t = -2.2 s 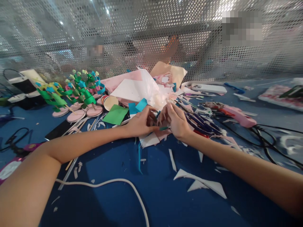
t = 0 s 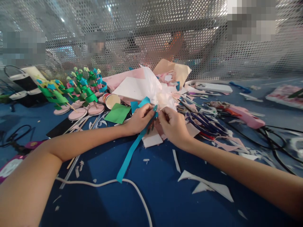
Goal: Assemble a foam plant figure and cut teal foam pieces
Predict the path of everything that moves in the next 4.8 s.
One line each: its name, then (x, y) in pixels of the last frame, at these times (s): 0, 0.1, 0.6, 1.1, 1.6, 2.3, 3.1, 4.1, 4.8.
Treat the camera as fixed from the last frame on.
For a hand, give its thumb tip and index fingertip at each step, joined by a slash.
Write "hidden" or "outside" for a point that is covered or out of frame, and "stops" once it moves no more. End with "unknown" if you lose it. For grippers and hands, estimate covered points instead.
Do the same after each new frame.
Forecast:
left hand: (160, 109)/(154, 115) (160, 109)/(154, 115) (160, 110)/(155, 115) (161, 110)/(154, 117) (161, 109)/(155, 116) (163, 111)/(154, 122) (160, 110)/(157, 113) (159, 111)/(157, 109) (161, 111)/(158, 110)
right hand: (158, 111)/(164, 121) (158, 111)/(163, 121) (156, 109)/(162, 121) (162, 106)/(166, 119) (163, 106)/(166, 119) (155, 109)/(160, 120) (157, 123)/(161, 113) (158, 123)/(159, 118) (158, 120)/(157, 116)

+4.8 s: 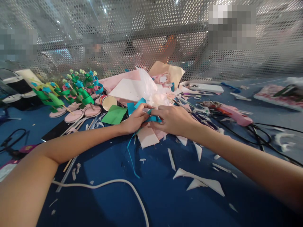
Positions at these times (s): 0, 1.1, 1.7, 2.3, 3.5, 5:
long teal foam strip: (131, 139) (129, 138) (129, 138) (131, 141) (129, 145) (130, 146)
left hand: (154, 111)/(152, 110) (156, 114)/(153, 111) (153, 109)/(150, 116) (153, 111)/(150, 120) (152, 110)/(147, 118) (155, 115)/(148, 123)
right hand: (153, 120)/(151, 117) (157, 117)/(154, 115) (148, 113)/(154, 115) (156, 106)/(156, 120) (151, 112)/(155, 126) (151, 113)/(155, 126)

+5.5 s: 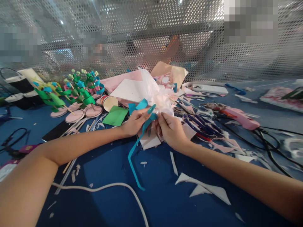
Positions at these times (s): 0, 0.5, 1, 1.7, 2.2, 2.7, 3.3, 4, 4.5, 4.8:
long teal foam strip: (135, 145) (132, 144) (129, 145) (131, 144) (131, 137) (132, 132) (139, 128) (192, 111) (182, 144) (183, 137)
left hand: (155, 112)/(151, 123) (155, 112)/(149, 120) (155, 113)/(151, 121) (158, 117)/(157, 122) (151, 109)/(150, 117) (152, 113)/(151, 116) (160, 118)/(153, 118) (160, 118)/(151, 121) (154, 111)/(151, 121) (155, 111)/(151, 121)
right hand: (156, 113)/(159, 127) (161, 109)/(159, 123) (156, 111)/(155, 121) (154, 114)/(157, 124) (155, 113)/(157, 123) (159, 110)/(161, 121) (155, 120)/(158, 123) (155, 117)/(154, 122) (158, 113)/(156, 125) (153, 115)/(155, 125)

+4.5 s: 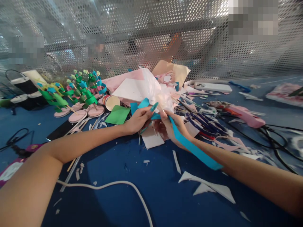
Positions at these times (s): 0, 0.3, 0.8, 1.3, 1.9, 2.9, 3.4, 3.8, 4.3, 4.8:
long teal foam strip: (185, 142) (186, 135) (187, 126) (189, 127) (188, 125) (185, 124) (185, 123) (183, 120) (183, 120) (182, 123)
left hand: (157, 109)/(153, 119) (157, 109)/(153, 119) (163, 120)/(154, 117) (158, 118)/(155, 116) (156, 115)/(155, 121) (158, 115)/(153, 122) (157, 114)/(156, 116) (157, 117)/(156, 117) (154, 111)/(152, 118) (156, 111)/(151, 117)

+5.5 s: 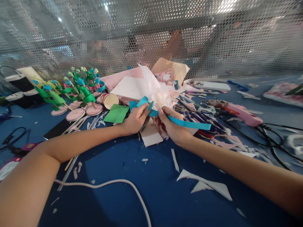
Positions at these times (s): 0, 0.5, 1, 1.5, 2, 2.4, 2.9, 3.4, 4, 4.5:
long teal foam strip: (183, 124) (182, 124) (178, 123) (176, 119) (186, 126) (184, 122) stops
left hand: (153, 107)/(147, 116) (156, 111)/(150, 116) (150, 115)/(157, 119) (157, 120)/(156, 115) (157, 117)/(162, 102) (157, 116)/(163, 106) (159, 114)/(162, 115) (159, 119)/(164, 117) (157, 117)/(161, 111) (156, 110)/(152, 114)
right hand: (157, 109)/(160, 121) (156, 110)/(158, 121) (153, 115)/(160, 120) (154, 114)/(163, 119) (160, 110)/(162, 120) (161, 110)/(159, 118) (159, 110)/(159, 120) (156, 113)/(159, 117) (157, 110)/(157, 122) (157, 110)/(157, 121)

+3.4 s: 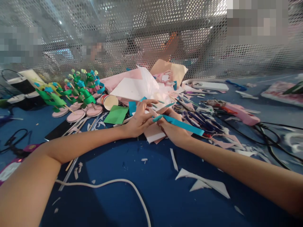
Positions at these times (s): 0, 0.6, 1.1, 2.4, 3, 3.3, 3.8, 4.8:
long teal foam strip: (179, 124) (182, 123) (181, 123) (177, 120) (177, 120) (178, 120) (176, 122) (174, 120)
left hand: (157, 119)/(162, 117) (155, 117)/(159, 111) (154, 110)/(151, 114) (153, 111)/(149, 113) (157, 118)/(154, 116) (156, 117)/(156, 118) (157, 118)/(155, 117) (153, 116)/(157, 108)
right hand: (153, 114)/(158, 117) (155, 110)/(155, 122) (155, 110)/(155, 121) (157, 108)/(157, 119) (153, 111)/(159, 119) (152, 113)/(162, 118) (151, 114)/(163, 121) (159, 106)/(153, 115)

